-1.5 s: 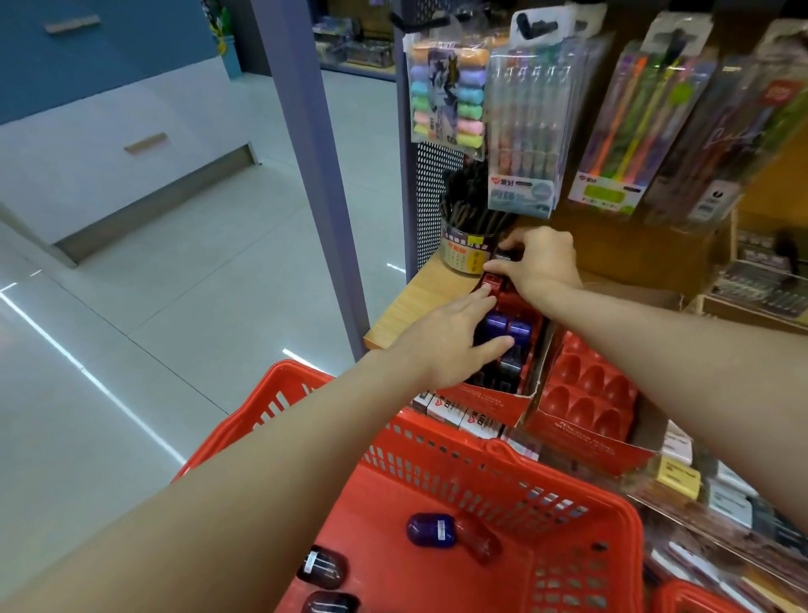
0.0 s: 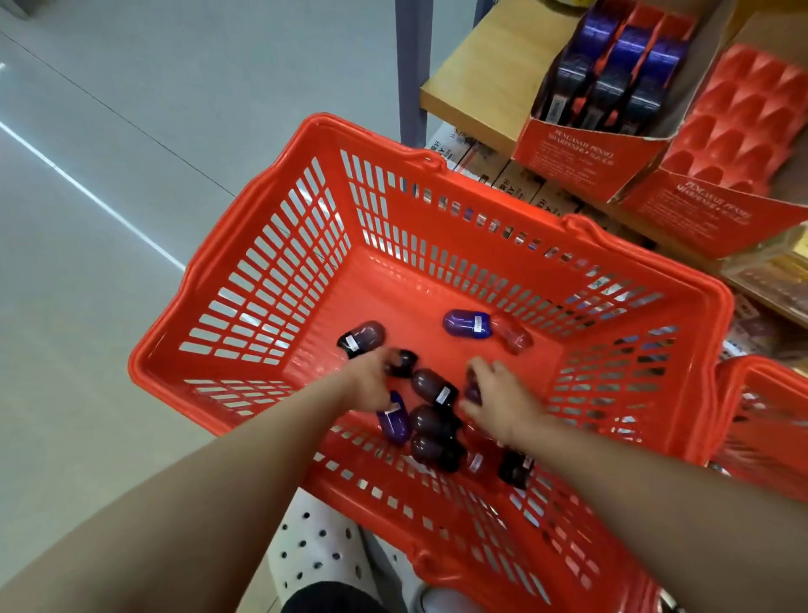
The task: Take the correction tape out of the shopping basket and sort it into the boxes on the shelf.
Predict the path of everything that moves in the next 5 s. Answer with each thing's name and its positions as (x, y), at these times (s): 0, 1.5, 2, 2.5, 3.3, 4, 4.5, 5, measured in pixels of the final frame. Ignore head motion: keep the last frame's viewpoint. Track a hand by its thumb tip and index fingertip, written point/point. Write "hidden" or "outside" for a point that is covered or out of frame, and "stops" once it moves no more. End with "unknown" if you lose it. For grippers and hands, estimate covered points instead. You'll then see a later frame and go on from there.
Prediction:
black correction tape: (516, 468) (516, 468) (474, 392) (483, 345) (685, 184) outside outside outside
brown and black correction tape: (399, 363) (406, 336) stops
blue correction tape: (473, 393) (455, 350) stops
left hand: (387, 405)/(396, 366) (379, 362)/(400, 348) (386, 371)/(405, 355) (467, 327)/(466, 324) (617, 244)/(607, 192) (657, 57)/outside (657, 61)/outside (441, 338)/(453, 338)
right hand: (458, 403)/(466, 366) (516, 379)/(518, 349) (487, 379)/(499, 342) (473, 360)/(481, 326) (687, 193)/(698, 133) outside outside (529, 340)/(520, 330)

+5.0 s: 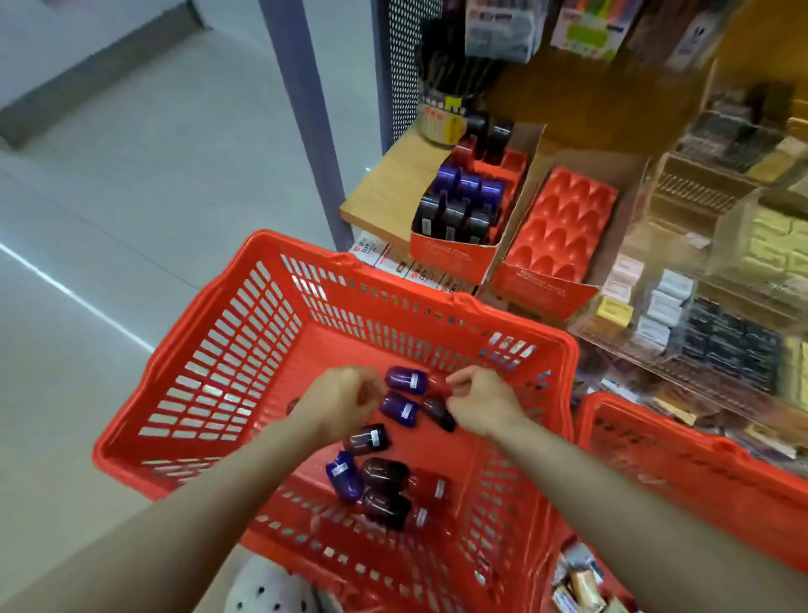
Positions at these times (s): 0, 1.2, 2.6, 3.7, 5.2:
brown and black correction tape: (353, 401) (353, 401) (363, 374) (551, 228) (528, 242)
brown and black correction tape: (366, 440) (365, 440) (304, 371) (503, 267) (558, 243)
brown and black correction tape: (438, 412) (314, 387) (287, 361) (464, 266) (487, 237)
left hand: (370, 402)/(380, 400) (313, 404)/(319, 381) (316, 367)/(307, 355) (532, 288)/(509, 252) (534, 243)/(513, 221)
right hand: (443, 396)/(436, 388) (364, 448)/(370, 411) (352, 385)/(350, 370) (532, 244)/(550, 207) (546, 250)/(578, 221)

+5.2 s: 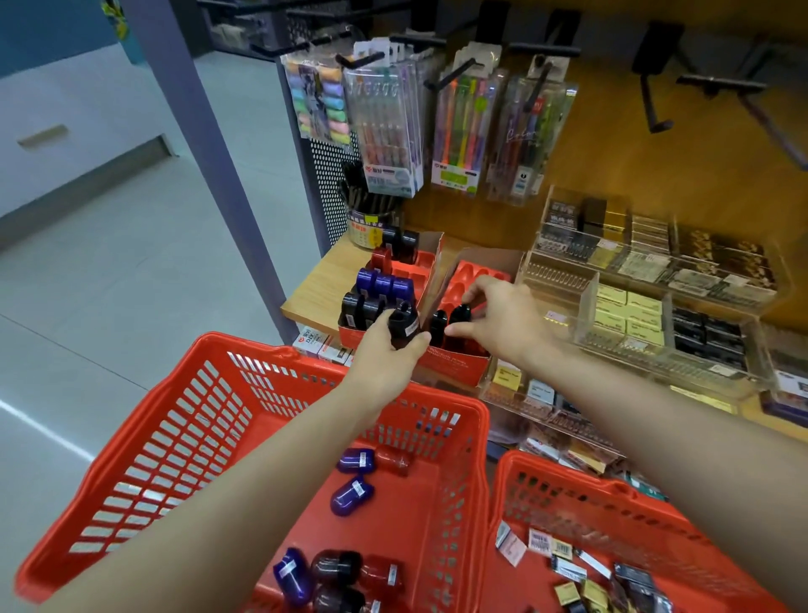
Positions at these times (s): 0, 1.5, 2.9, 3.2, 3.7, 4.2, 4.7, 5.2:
brown and black correction tape: hidden hidden (284, 488) (304, 496) (269, 465) (309, 434) (372, 381) (418, 316)
brown and black correction tape: (403, 324) (477, 342) stops
brown and black correction tape: (337, 566) (337, 566) (339, 511) (321, 517) (298, 471) (339, 441) (407, 399) (434, 325)
brown and black correction tape: (338, 600) (338, 600) (338, 600) (338, 600) (327, 604) (399, 469) (471, 377) (459, 284)
left hand: (429, 329)/(416, 311) (435, 369)/(454, 315) (296, 504)/(292, 488) (323, 540)/(311, 498) (307, 479)/(310, 456) (356, 463)/(357, 435) (435, 379)/(435, 375) (448, 345)/(438, 326)
right hand: (444, 332)/(466, 307) (475, 329)/(474, 318) (331, 520)/(340, 499) (312, 504)/(318, 511) (340, 601)/(337, 569) (393, 462)/(365, 440) (468, 395)/(475, 351) (445, 296)/(456, 266)

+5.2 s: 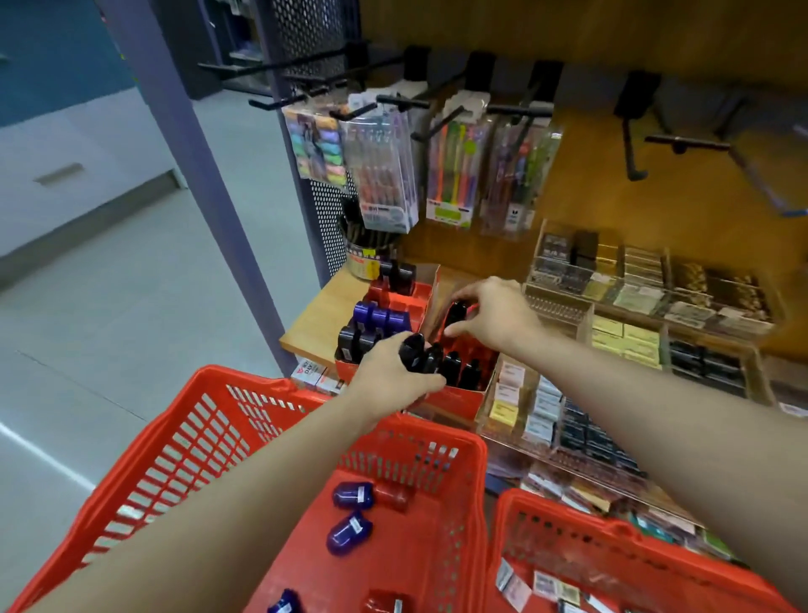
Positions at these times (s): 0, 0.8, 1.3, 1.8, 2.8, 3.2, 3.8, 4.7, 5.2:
brown and black correction tape: (412, 351) (408, 335) (413, 354) (422, 340) (481, 342) stops
brown and black correction tape: (428, 360) (440, 341) (478, 322) (461, 340) stops
brown and black correction tape: (454, 317) (447, 327) (443, 332) stops
red correction tape: (388, 602) (388, 602) (388, 602) (388, 602) (388, 602) (388, 602) (388, 602) (302, 502) (315, 472)
red correction tape: outside outside outside outside outside outside outside outside (352, 482)
left hand: (443, 380)/(432, 360) (468, 362)/(442, 338) (451, 387)/(437, 355) (450, 346)/(436, 343) (440, 387)/(462, 334) (354, 465)/(374, 452) (331, 583)/(332, 563) (297, 494)/(292, 501) (311, 476)/(324, 458)
right hand: (440, 330)/(451, 299) (457, 326)/(453, 318) (466, 314)/(478, 294) (452, 294)/(451, 302) (470, 339)/(475, 319) (428, 410)/(403, 414) outside/(387, 579) outside (350, 497)/(344, 460)

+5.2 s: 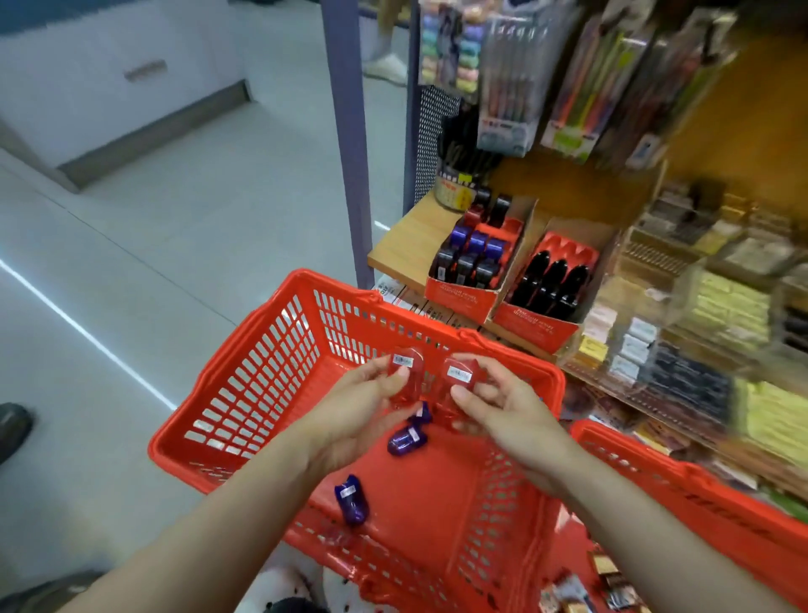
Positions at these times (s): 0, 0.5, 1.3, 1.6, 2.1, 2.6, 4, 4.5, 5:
red correction tape: (405, 374) (486, 357) (534, 265) (529, 278) (532, 213) (537, 259) (586, 228) (570, 241) (569, 250)
red correction tape: (456, 380) (560, 361) (624, 216) (572, 238) (601, 217) (595, 220) hidden (550, 242) (550, 242)
left hand: (411, 373)/(420, 361) (549, 415)/(539, 356) (566, 264)/(552, 260) (554, 279)/(544, 253) (589, 244)/(561, 224) (577, 258)/(558, 255) (600, 248)/(587, 220) (577, 277)/(557, 235) (559, 282)/(562, 240)
right hand: (451, 394)/(446, 363) (552, 364)/(542, 319) (607, 225)/(622, 196) (566, 243)/(571, 221) (624, 229)/(609, 190) (593, 211)/(601, 187) (598, 201)/(601, 199) (563, 251)/(573, 228) (592, 241)/(573, 226)

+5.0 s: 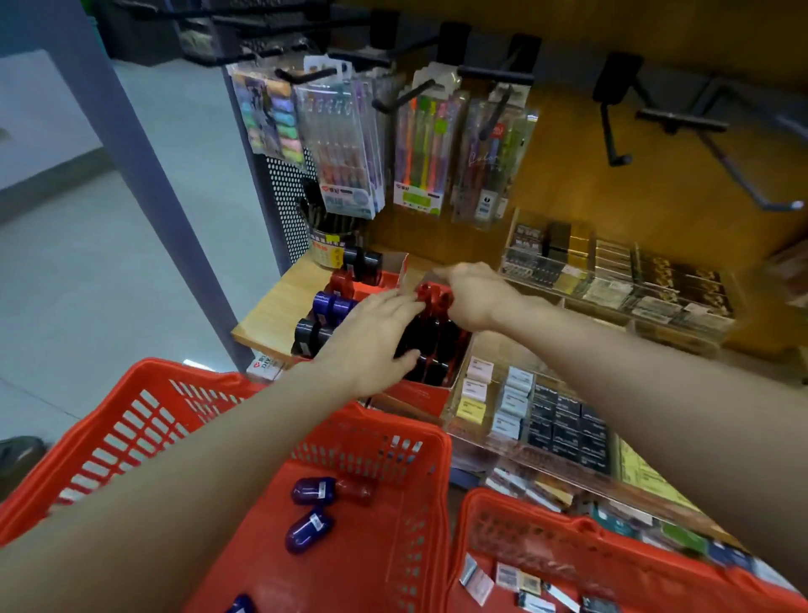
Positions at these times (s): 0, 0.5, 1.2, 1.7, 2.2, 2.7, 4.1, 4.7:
red correction tape: (356, 489) (356, 489) (359, 507) (344, 515) (354, 487) (508, 273) (459, 308) (445, 298)
blue correction tape: (314, 490) (314, 490) (310, 485) (307, 523) (267, 471) (381, 324) (409, 316) (391, 297)
blue correction tape: (309, 530) (309, 530) (314, 522) (314, 538) (291, 471) (399, 344) (418, 336) (408, 307)
left hand: (424, 347)/(424, 299) (277, 536)/(283, 507) (320, 535)/(326, 459) (316, 543)/(302, 510) (326, 480)/(321, 459) (408, 369)/(393, 340) (422, 358)/(418, 326) (428, 323)/(412, 310)
right hand: (455, 297)/(439, 281) (344, 526)/(348, 500) (346, 504)/(362, 511) (340, 499)/(342, 504) (355, 469)/(354, 470) (481, 287)/(497, 256) (471, 308)/(474, 324) (436, 296)/(426, 283)

